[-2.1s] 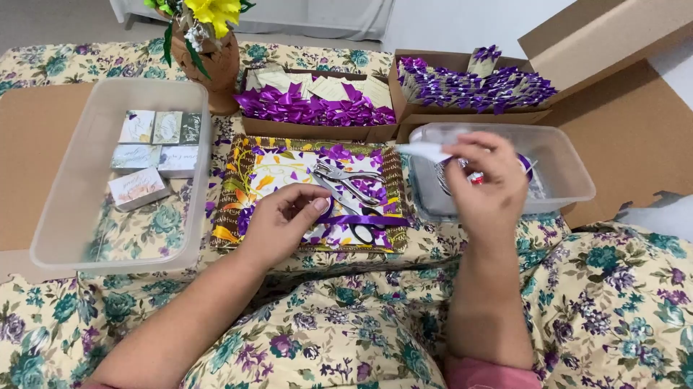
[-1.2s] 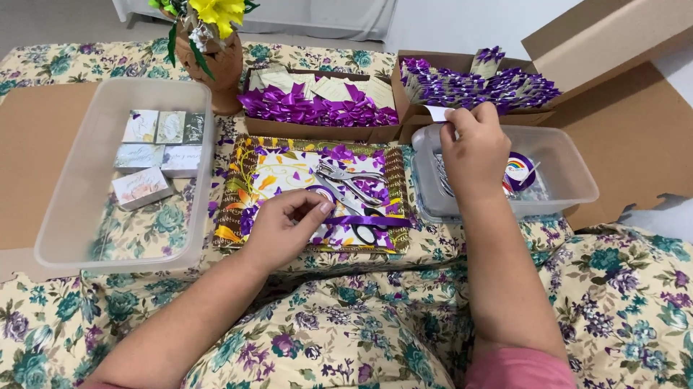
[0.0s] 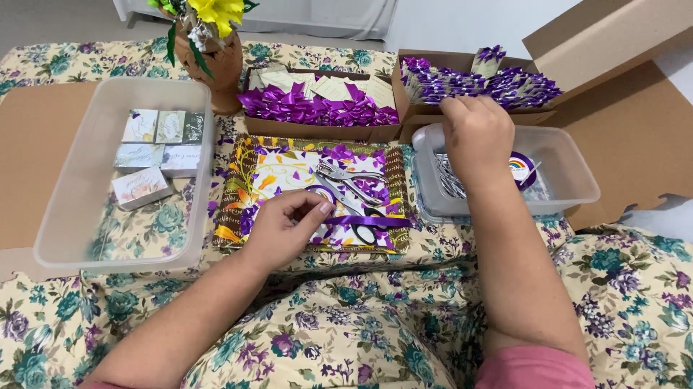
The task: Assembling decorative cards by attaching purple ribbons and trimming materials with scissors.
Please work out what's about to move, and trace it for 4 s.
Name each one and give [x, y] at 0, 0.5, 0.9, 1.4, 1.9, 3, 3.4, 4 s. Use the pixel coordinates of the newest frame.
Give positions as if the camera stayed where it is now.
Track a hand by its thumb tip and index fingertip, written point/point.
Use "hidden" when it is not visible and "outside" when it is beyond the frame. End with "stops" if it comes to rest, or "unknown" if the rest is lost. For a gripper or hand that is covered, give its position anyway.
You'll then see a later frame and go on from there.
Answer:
stack of floral printed cards: [142, 188] [142, 188] [142, 188] [142, 188] [166, 187] [252, 191] [329, 194] [319, 178]
black-handled scissors: [355, 211] [355, 211] [355, 211] [355, 211] [355, 211] [361, 195] [374, 177] [369, 218]
left hand: [327, 208]/[331, 212] [327, 207]/[331, 211] [316, 213]/[324, 201] [150, 236]/[113, 176] [170, 227]/[138, 188] [228, 218]/[267, 158] [309, 195]/[336, 171] [317, 200]/[323, 155]
right hand: [448, 107]/[443, 107] [428, 124]/[430, 98] [375, 189]/[371, 163] [371, 204]/[372, 180] [357, 231]/[361, 215] [382, 222]/[382, 200] [363, 211]/[389, 172] [371, 252]/[347, 213]

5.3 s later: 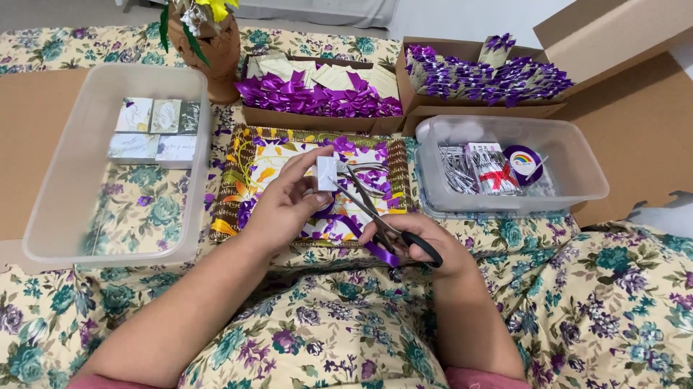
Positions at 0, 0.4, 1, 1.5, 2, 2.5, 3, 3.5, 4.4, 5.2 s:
stack of floral printed cards: [326, 174] [322, 170] [315, 166] [308, 160] [313, 167] [314, 171] [314, 171] [332, 191] [346, 197] [333, 185]
black-handled scissors: [380, 221] [361, 233] [341, 233] [342, 227] [341, 231] [336, 234] [337, 234] [383, 224] [407, 176] [380, 199]
left hand: [321, 198]/[328, 148] [320, 195]/[324, 148] [316, 186]/[315, 143] [312, 179]/[308, 138] [321, 184]/[313, 145] [319, 184]/[317, 149] [320, 186]/[316, 150] [338, 204]/[339, 166] [339, 209]/[349, 174] [325, 200]/[334, 164]
right hand: [415, 252]/[366, 238] [370, 274]/[338, 247] [341, 273]/[322, 244] [349, 253]/[335, 246] [336, 267]/[329, 244] [326, 273]/[323, 246] [339, 268]/[326, 249] [382, 260]/[359, 228] [358, 195]/[383, 179] [344, 197]/[361, 192]

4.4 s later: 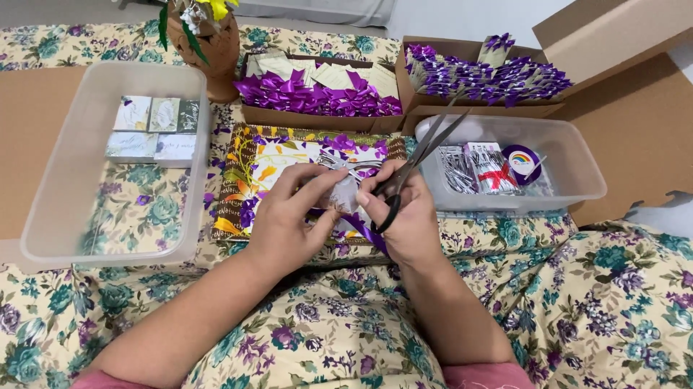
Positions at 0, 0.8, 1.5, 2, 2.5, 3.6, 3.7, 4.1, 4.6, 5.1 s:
stack of floral printed cards: [344, 194] [331, 182] [335, 192] [338, 210] [338, 211] [337, 212] [336, 213] [343, 221] [352, 219] [359, 221]
black-handled scissors: [405, 173] [378, 196] [409, 173] [365, 212] [397, 180] [392, 192] [394, 193] [404, 200] [418, 229] [420, 202]
left hand: [337, 207]/[347, 171] [323, 197]/[332, 161] [342, 211]/[339, 166] [332, 211]/[339, 205] [330, 197]/[332, 203] [316, 182]/[324, 190] [317, 183]/[325, 195] [314, 189]/[323, 201] [304, 190]/[311, 198] [334, 211]/[344, 207]
right hand: [357, 192]/[381, 176] [342, 194]/[359, 189] [351, 197]/[383, 181] [346, 204]/[352, 202] [353, 201]/[373, 188] [342, 211]/[375, 199] [340, 211]/[375, 201] [354, 216]/[389, 212] [358, 226]/[404, 226] [370, 217]/[404, 210]

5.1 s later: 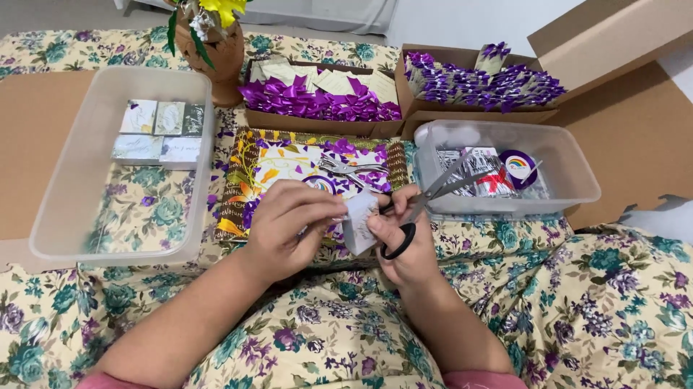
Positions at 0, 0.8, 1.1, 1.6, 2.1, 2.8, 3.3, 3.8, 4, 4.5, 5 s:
stack of floral printed cards: [361, 221] [382, 214] [407, 199] [361, 211] [345, 195] [352, 207] [350, 211] [351, 217] [351, 217] [299, 179] [293, 188]
black-handled scissors: [420, 203] [433, 207] [456, 202] [406, 196] [393, 207] [389, 213] [401, 218] [425, 202] [434, 200] [549, 214] [562, 163]
clear plastic wrapper: hidden hidden hidden hidden hidden [365, 206] [366, 209] [371, 214] [373, 216] [504, 149] [536, 188]
left hand: [336, 212]/[346, 208] [333, 227]/[351, 239] [345, 249]/[366, 259] [342, 205]/[326, 162] [349, 211]/[342, 183] [340, 214]/[352, 193] [337, 219]/[349, 198] [337, 225]/[348, 203] [336, 225]/[347, 202] [297, 194]/[281, 165] [287, 182]/[282, 164]
right hand: [372, 218]/[405, 211] [392, 207]/[420, 211] [418, 188]/[442, 198] [362, 213]/[386, 208] [357, 211]/[377, 190] [369, 205]/[381, 200] [370, 209]/[391, 197] [382, 210]/[410, 211] [385, 206]/[417, 208] [500, 181]/[533, 199] [543, 198]/[575, 152]

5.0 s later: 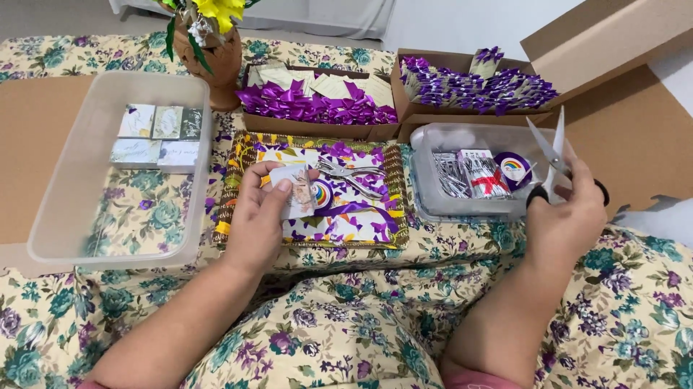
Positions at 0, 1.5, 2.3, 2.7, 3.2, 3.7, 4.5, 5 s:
stack of floral printed cards: [291, 191] [316, 201] [320, 201] [325, 196] [330, 203] [470, 126] [344, 148] [335, 178]
black-handled scissors: [558, 165] [351, 210] hidden hidden hidden [350, 216] stops
left hand: [285, 186]/[280, 168] [302, 202]/[313, 175] [317, 202]/[318, 169] [325, 208]/[322, 170] [330, 210]/[331, 171] [326, 209]/[310, 159] [347, 254]/[354, 228] [323, 190]/[323, 174]
right hand: [540, 200]/[571, 155] [368, 215]/[361, 204] [320, 230]/[332, 196] [323, 227]/[336, 195] [333, 220]/[347, 190] [470, 137]/[487, 127] [346, 165]/[352, 146] [350, 185]/[345, 166]

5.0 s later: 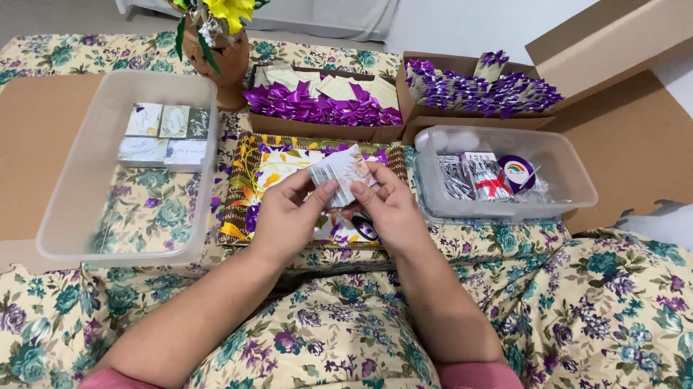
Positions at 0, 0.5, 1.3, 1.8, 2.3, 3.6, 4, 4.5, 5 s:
stack of floral printed cards: [341, 176] [339, 179] [334, 189] [335, 190] [313, 196] [174, 213] [166, 217] stops
single floral printed card: hidden hidden hidden hidden hidden hidden hidden [157, 205] [307, 195]
left hand: [329, 188]/[330, 172] [343, 193]/[329, 168] [342, 193]/[341, 179] [336, 194]/[335, 172] [332, 205]/[326, 176] [158, 243]/[163, 208] [143, 235]/[149, 218] [149, 215]/[131, 210] [297, 218]/[300, 166]
right hand: [356, 183]/[352, 164] [356, 187]/[352, 184] [348, 193]/[355, 181] [356, 193]/[359, 191] [339, 213]/[357, 185] [393, 204]/[403, 180] [408, 196]/[414, 177] [414, 198]/[419, 183] [367, 213]/[366, 192]

